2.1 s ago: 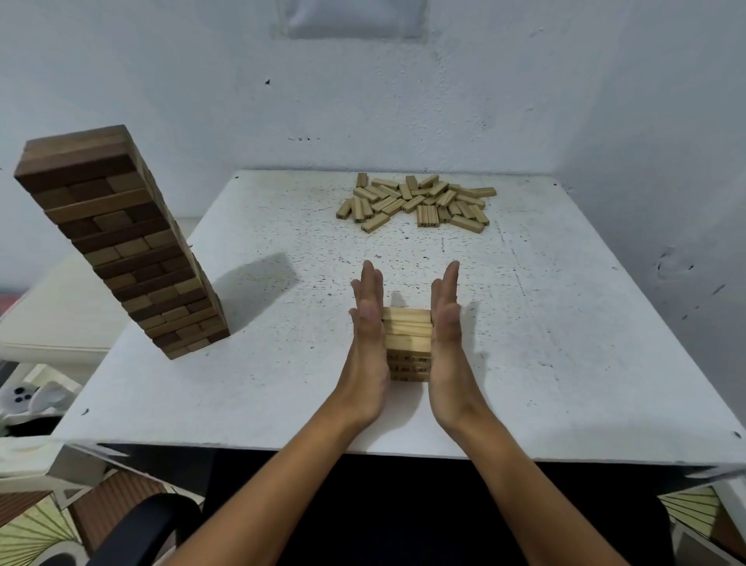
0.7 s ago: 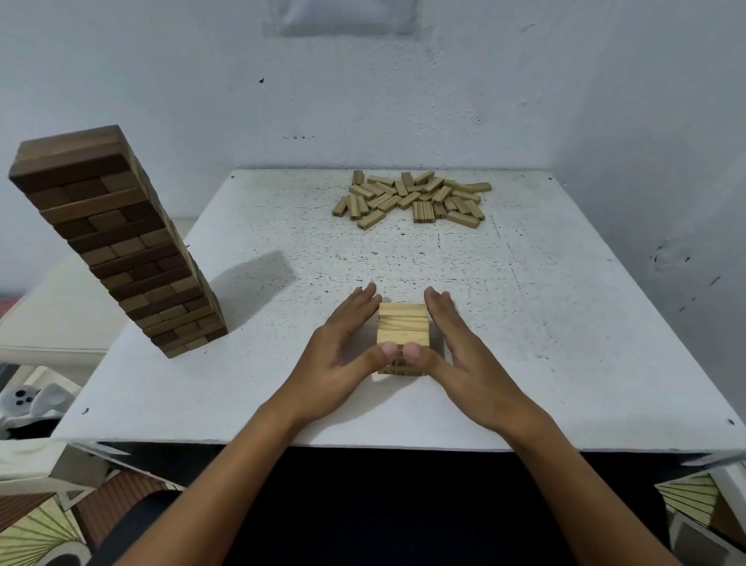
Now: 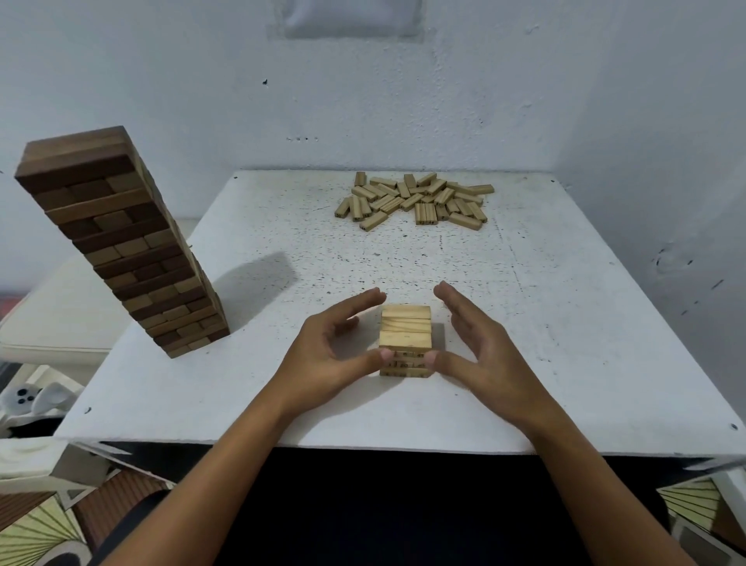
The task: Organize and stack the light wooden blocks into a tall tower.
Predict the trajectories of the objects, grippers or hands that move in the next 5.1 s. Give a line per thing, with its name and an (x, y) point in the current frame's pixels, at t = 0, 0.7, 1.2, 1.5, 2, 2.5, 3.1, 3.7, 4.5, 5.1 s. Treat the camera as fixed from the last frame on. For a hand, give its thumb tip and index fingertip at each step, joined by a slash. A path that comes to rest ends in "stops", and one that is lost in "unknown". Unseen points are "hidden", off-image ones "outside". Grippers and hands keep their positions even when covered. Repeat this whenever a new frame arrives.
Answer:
row of three light wooden blocks: (425, 214) (425, 214) (425, 214) (425, 214) (425, 214) (425, 214) (419, 235) (401, 274) stops
left hand: (391, 354)/(386, 295) (393, 344)/(393, 298) (394, 347)/(391, 297) (395, 344)/(392, 297) (392, 280)/(390, 253) (419, 221)/(416, 201) (418, 246)/(421, 248) (397, 298)/(401, 253) (402, 288)/(398, 244) (402, 292)/(399, 245)
right hand: (415, 354)/(433, 281) (419, 357)/(415, 301) (418, 358)/(422, 292) (416, 359)/(420, 291) (428, 314)/(427, 260) (465, 220)/(461, 205) (461, 251)/(455, 251) (416, 283)/(412, 266) (405, 289)/(403, 255) (405, 291)/(401, 256)

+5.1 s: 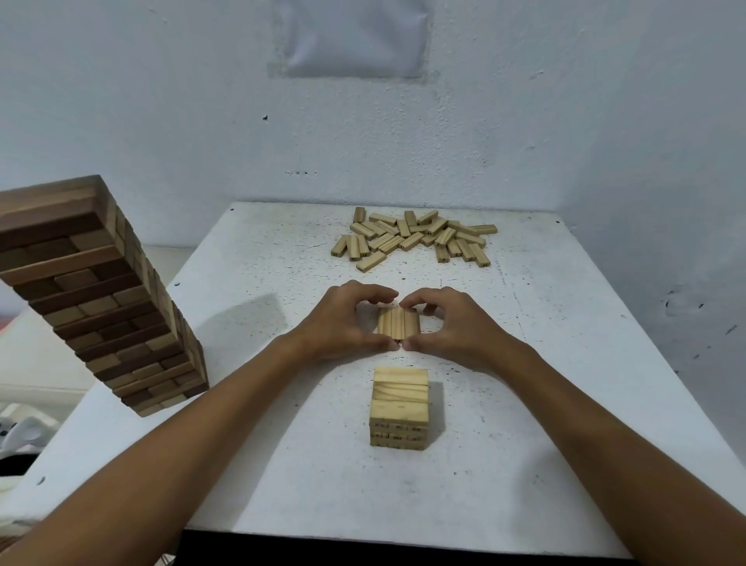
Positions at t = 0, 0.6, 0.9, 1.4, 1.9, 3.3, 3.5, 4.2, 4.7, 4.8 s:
row of three light wooden blocks: (397, 323) (400, 307) (400, 335) (402, 381) (402, 384) stops
left hand: (399, 344)/(396, 291) (397, 329)/(393, 264) (398, 365)/(397, 281) (401, 414)/(403, 313) (398, 412)/(402, 318) (400, 404)/(402, 324) (396, 354)/(394, 314) (400, 410)/(407, 345) (402, 421)/(406, 355) (398, 420)/(406, 358)
right hand: (402, 343)/(398, 305) (404, 329)/(402, 279) (406, 362)/(396, 301) (407, 413)/(397, 351) (406, 415)/(394, 349) (410, 390)/(395, 345) (422, 358)/(401, 337) (424, 409)/(410, 348) (412, 425)/(406, 356) (412, 423)/(407, 360)

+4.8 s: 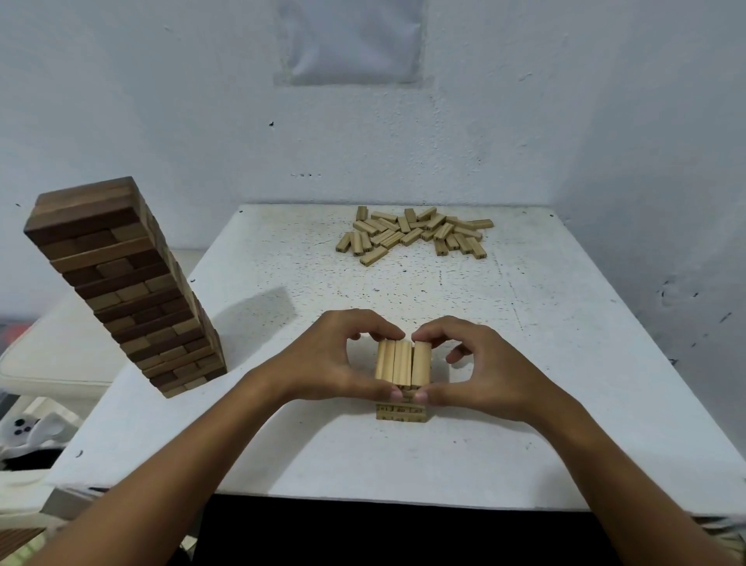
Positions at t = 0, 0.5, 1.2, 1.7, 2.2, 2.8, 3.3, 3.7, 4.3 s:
row of three light wooden blocks: hidden hidden hidden hidden hidden (378, 259) (377, 263) (388, 286) (404, 299)
left hand: (401, 390)/(407, 338) (403, 390)/(407, 343) (404, 391)/(407, 342) (398, 306)/(401, 292) (383, 264)/(385, 250) (381, 271)/(381, 265) (379, 276)/(380, 253) (389, 296)/(389, 272) (422, 318)/(406, 277)
right hand: (413, 393)/(408, 339) (412, 391)/(404, 340) (406, 391)/(406, 340) (421, 327)/(420, 296) (442, 243)/(446, 236) (450, 228)/(452, 202) (421, 229)/(441, 218) (409, 291)/(411, 269) (419, 285)/(416, 278)

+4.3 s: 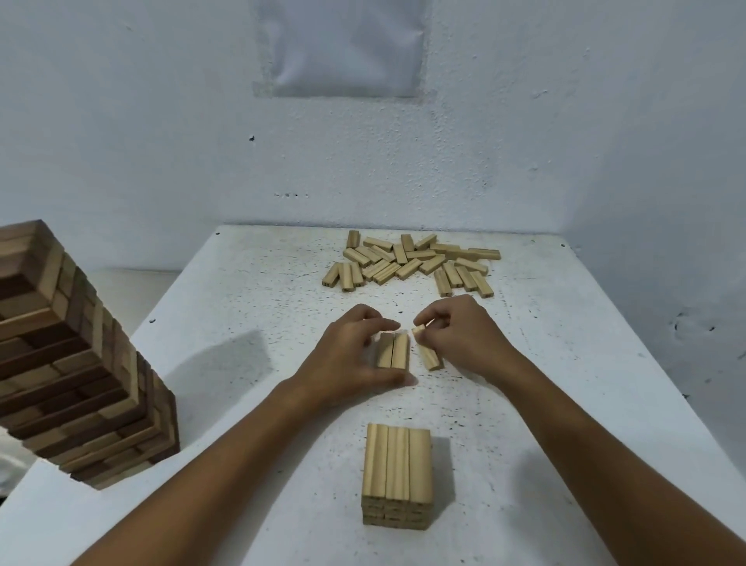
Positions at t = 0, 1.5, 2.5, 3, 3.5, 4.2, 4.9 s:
row of three light wooden blocks: (400, 351) (401, 349) (401, 348) (401, 348) (402, 347) (404, 336) (401, 426)
left hand: (421, 380)/(402, 323) (361, 295)/(377, 270) (399, 365)/(396, 336) (395, 370)/(386, 320) (394, 369)/(386, 321) (396, 361)/(393, 305) (385, 462)/(392, 375)
right hand: (418, 334)/(414, 326) (434, 292)/(433, 268) (414, 368)/(410, 323) (411, 371)/(408, 318) (411, 371)/(408, 319) (417, 360)/(410, 306) (422, 464)/(415, 382)

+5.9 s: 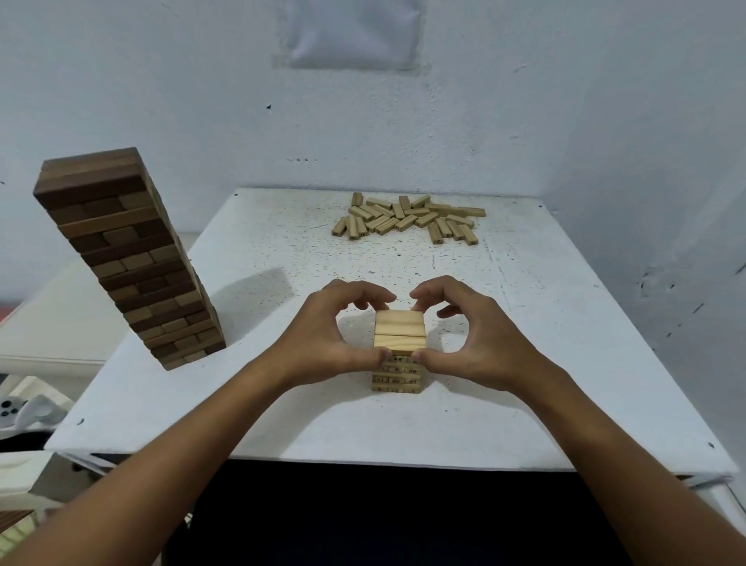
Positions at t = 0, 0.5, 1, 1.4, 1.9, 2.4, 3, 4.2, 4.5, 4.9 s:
row of three light wooden blocks: hidden hidden hidden hidden hidden hidden hidden (411, 237) (417, 257) (398, 289)
left hand: (388, 353)/(398, 301) (388, 353)/(397, 305) (394, 362)/(392, 292) (393, 359)/(394, 296) (392, 359)/(393, 298) (393, 257)/(391, 249) (397, 240)/(393, 229) (391, 265)/(383, 273) (379, 292)/(386, 271) (386, 300)/(387, 273)
right hand: (414, 354)/(408, 297) (410, 355)/(407, 294) (413, 371)/(411, 292) (413, 367)/(411, 288) (414, 367)/(411, 285) (429, 274)/(425, 252) (434, 234)/(436, 218) (406, 241)/(411, 246) (420, 265)/(431, 267) (398, 300)/(398, 283)

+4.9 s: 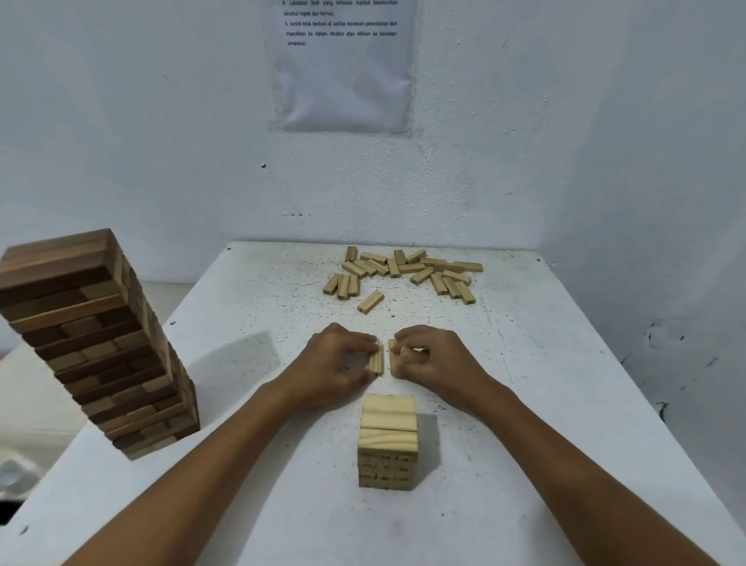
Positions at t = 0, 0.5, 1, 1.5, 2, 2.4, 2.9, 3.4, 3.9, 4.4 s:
row of three light wooden blocks: (390, 358) (397, 353) (396, 354) (396, 354) (396, 354) (396, 353) (395, 343) (392, 363) (389, 409) (390, 417)
left hand: (378, 371)/(380, 339) (396, 370)/(388, 337) (396, 368)/(389, 343) (398, 372)/(392, 328) (399, 376)/(389, 310) (398, 378)/(391, 306) (396, 366)/(392, 301) (398, 397)/(389, 306) (395, 448)/(388, 352) (386, 444)/(387, 362)
right hand: (391, 371)/(390, 351) (408, 339)/(411, 321) (415, 352)/(408, 335) (411, 346)/(403, 327) (402, 375)/(401, 317) (400, 373)/(400, 319) (401, 364)/(396, 312) (397, 390)/(392, 321) (394, 435)/(386, 367) (395, 448)/(383, 374)

